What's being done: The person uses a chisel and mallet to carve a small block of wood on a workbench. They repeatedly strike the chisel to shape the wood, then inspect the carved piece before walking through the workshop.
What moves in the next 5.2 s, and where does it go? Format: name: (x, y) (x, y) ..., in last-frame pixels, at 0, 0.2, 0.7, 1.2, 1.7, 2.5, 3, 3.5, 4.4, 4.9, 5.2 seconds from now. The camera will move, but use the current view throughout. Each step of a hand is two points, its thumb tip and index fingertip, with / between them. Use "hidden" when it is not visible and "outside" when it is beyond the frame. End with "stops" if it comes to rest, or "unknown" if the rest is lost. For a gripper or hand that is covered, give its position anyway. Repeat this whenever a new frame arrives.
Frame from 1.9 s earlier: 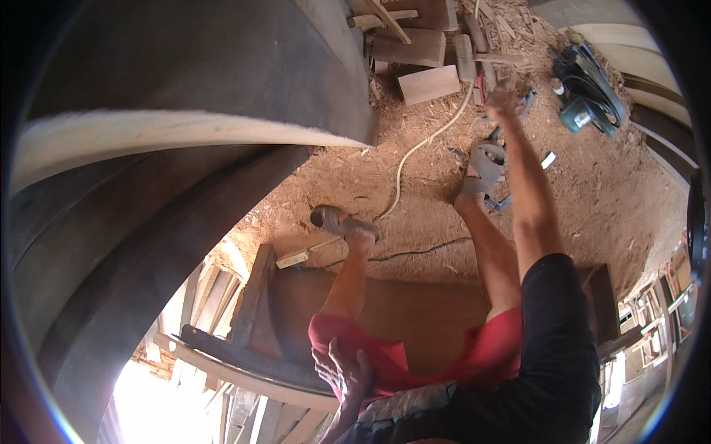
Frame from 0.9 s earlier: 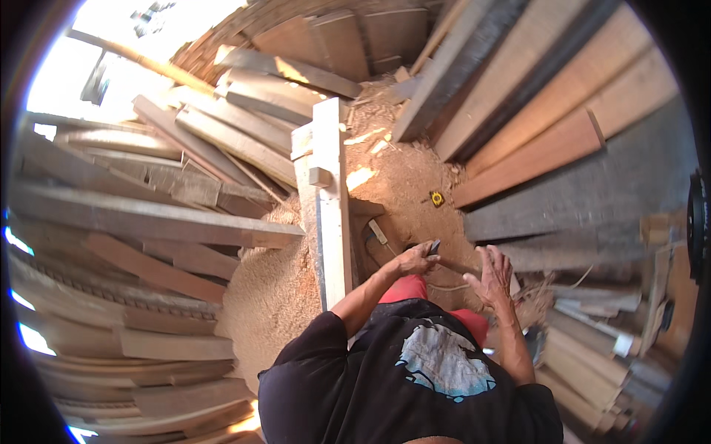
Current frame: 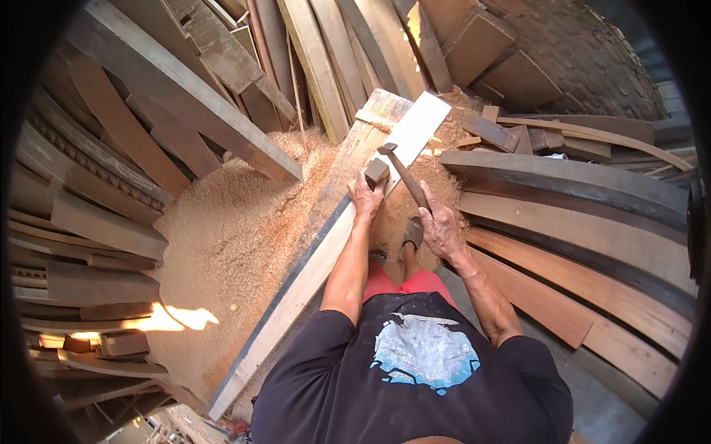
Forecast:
wooden-handled hammer: (407, 179) (403, 180) (407, 174) (405, 177) (400, 177) (416, 160) (406, 180) (402, 180) (421, 197) (449, 173) (437, 194)
long pale wooden beam: (331, 244) (335, 242) (334, 246) (333, 249) (330, 249) (337, 253) (337, 251) (331, 253) (342, 264) (343, 258) (344, 252)
small wooden block: (377, 171) (374, 175) (376, 174) (378, 178) (379, 180) (389, 187) (389, 187) (389, 187) (389, 187) (389, 187) (394, 194)
left hand: (384, 181)/(368, 173) (384, 185)/(367, 173) (388, 194)/(366, 174) (391, 198)/(368, 176) (391, 199)/(367, 176) (387, 214)/(359, 186) (386, 214)/(357, 186) (383, 221)/(357, 184) (393, 231)/(372, 193) (394, 224)/(373, 190) (394, 211)/(387, 192)
right hand: (421, 209)/(425, 182) (422, 203)/(422, 181) (425, 196)/(423, 181) (427, 198)/(422, 181) (426, 198)/(424, 188) (427, 174)/(426, 166) (427, 192)/(426, 183) (419, 198)/(428, 196) (434, 216)/(443, 211) (458, 184)/(452, 191) (445, 201)/(442, 212)

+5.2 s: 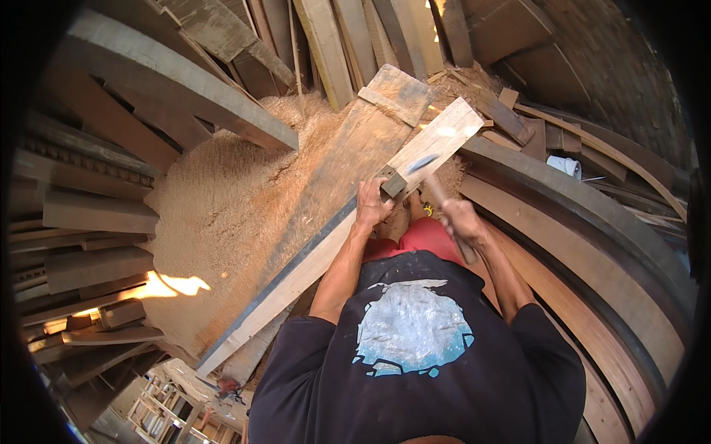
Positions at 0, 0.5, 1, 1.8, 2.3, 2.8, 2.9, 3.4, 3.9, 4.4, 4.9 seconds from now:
wooden-handled hammer: (438, 193) (429, 195) (398, 219) (472, 173) (415, 198) (414, 200) (418, 215) (443, 237) (448, 222) (446, 230) (420, 195)
long pale wooden beam: (336, 236) (335, 237) (346, 226) (353, 228) (327, 241) (321, 246) (322, 246) (359, 226) (360, 219) stops
left hand: (391, 200)/(386, 180) (379, 201)/(383, 182) (383, 163)/(381, 154) (389, 197)/(385, 170) (387, 196)/(385, 177) (380, 193)/(384, 177) stops
right hand: (445, 202)/(439, 213) (440, 217)/(443, 223) (412, 237)/(419, 231) (462, 185)/(457, 181) (429, 223)/(432, 208) (421, 226)/(429, 218) (421, 232)/(429, 223) (421, 242)/(429, 233) (425, 236)/(435, 224) (421, 229)/(431, 222) (429, 221)/(442, 220)

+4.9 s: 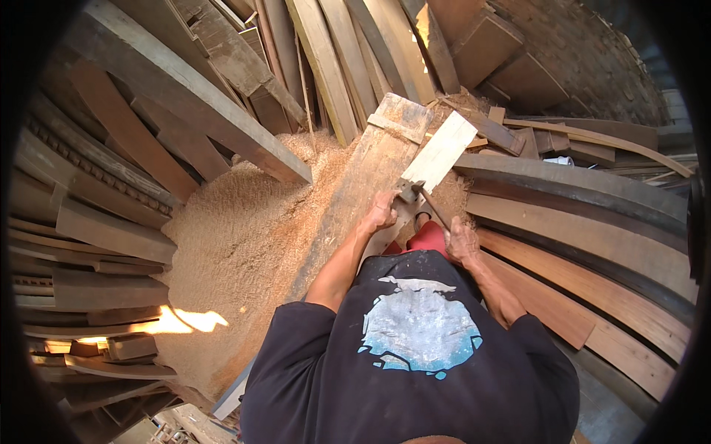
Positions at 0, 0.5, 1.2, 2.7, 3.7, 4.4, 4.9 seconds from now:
wooden-handled hammer: (432, 206) (457, 174) (452, 172) (413, 148) (437, 170) (422, 198) (423, 193)
long pale wooden beam: (381, 238) (350, 263) (356, 261) (351, 230) (348, 264) (344, 259) (344, 257)
small wooden block: (408, 193) (406, 194) (406, 194) (381, 167) (395, 186) stops
left hand: (390, 211)/(398, 192) (398, 243)/(378, 205) (396, 246)/(376, 210) (374, 224)/(366, 199) (391, 248)/(383, 203) (398, 225)/(385, 190) (398, 225)/(384, 191)
right hand: (444, 229)/(455, 227) (452, 198)/(457, 206) (454, 191)/(454, 198) (420, 169)/(435, 146) (445, 190)/(448, 189) (435, 218)/(443, 214) (432, 220)/(440, 217)

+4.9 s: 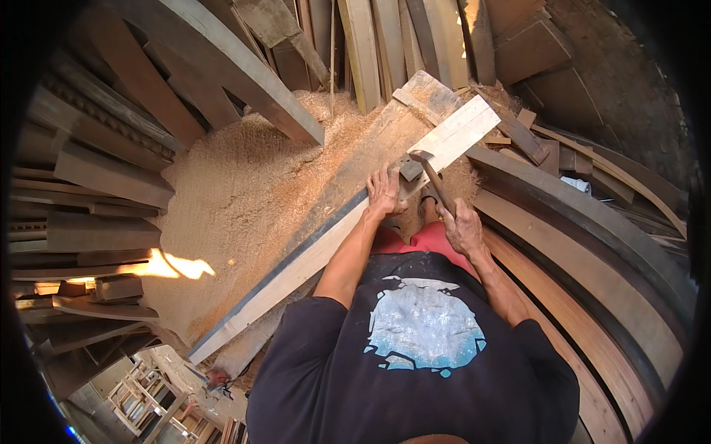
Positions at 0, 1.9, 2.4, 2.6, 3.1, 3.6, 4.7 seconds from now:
wooden-handled hammer: (437, 183) (413, 204) (439, 175) (469, 163) (444, 183) (408, 222) (459, 174)
long pale wooden beam: (342, 229) (324, 243) (325, 243) (338, 232) (352, 217) (328, 240) (334, 236)
left hand: (403, 207)/(396, 170) (371, 233)/(352, 192) (377, 224)/(354, 187) (401, 200)/(384, 166) (397, 193)/(399, 173) (368, 208)/(351, 187) (387, 202)/(368, 177)
right hand: (439, 213)/(448, 212) (431, 230)/(434, 223) (452, 204)/(451, 188) (468, 181)/(464, 170) (456, 199)/(452, 187) (429, 240)/(430, 226) (461, 185)/(450, 189)

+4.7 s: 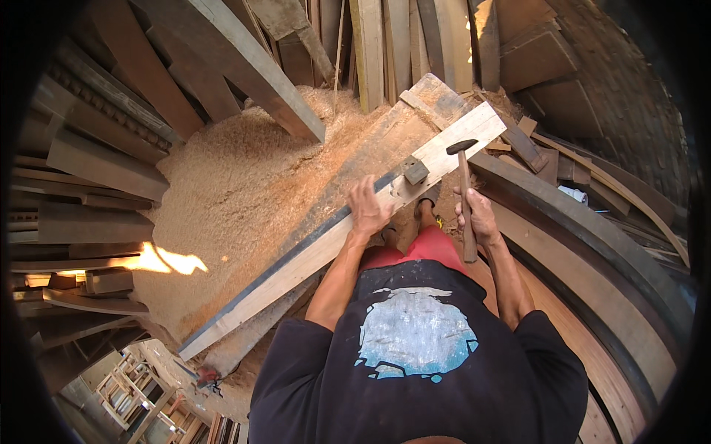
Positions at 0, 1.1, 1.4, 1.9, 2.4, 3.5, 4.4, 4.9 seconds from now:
wooden-handled hammer: (464, 180) (419, 210) (437, 201) (465, 179) (445, 191) (478, 184) (461, 184) (413, 207)
long pale wooden beam: (333, 236) (323, 241) (326, 238) (346, 226) (368, 217) (342, 221) (347, 220) (370, 213)
left hand: (389, 204)/(371, 178) (358, 202)/(351, 187) (367, 200)/(354, 182) (415, 189)/(407, 170) (401, 183)/(402, 164) (412, 185)/(403, 163) (409, 191)/(403, 170) (411, 158)/(407, 153)
right hand: (467, 191)/(454, 194) (430, 235)/(432, 226) (443, 215)/(437, 207) (465, 194)/(456, 190) (458, 217)/(457, 202) (472, 198)/(471, 186) (464, 203)/(462, 184) (425, 231)/(428, 222)

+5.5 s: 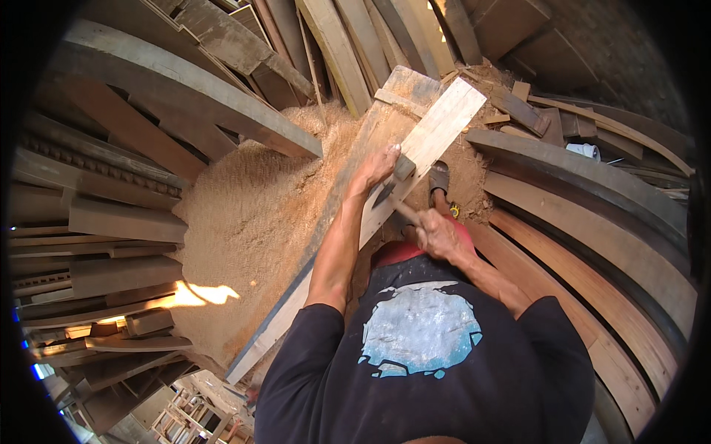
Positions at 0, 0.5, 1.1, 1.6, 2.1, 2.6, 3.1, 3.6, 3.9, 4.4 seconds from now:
wooden-handled hammer: (404, 210) (460, 184) (443, 171) (439, 184) (405, 214) (415, 201) (449, 169) (437, 178) (403, 228) (409, 207)
long pale wooden beam: (369, 218) (369, 214) (349, 229) (368, 216) (367, 219) (364, 219) (349, 227) (346, 224) (363, 217) (366, 218)
left hand: (398, 147)/(394, 153) (397, 168)/(390, 153) (405, 185)/(394, 168) (396, 175)/(394, 162) (401, 164)/(406, 152) (384, 156)/(382, 143) (405, 184)/(392, 167) (399, 189)/(392, 170) (385, 162)/(388, 157) (388, 152)/(387, 151)
right hand: (422, 228)/(423, 219) (464, 195)/(457, 181) (446, 180)/(438, 168) (452, 212)/(449, 187) (422, 225)/(420, 213) (434, 219)/(427, 199) (449, 177)/(445, 165) (441, 193)/(437, 175) (426, 236)/(420, 216) (425, 224)/(426, 214)

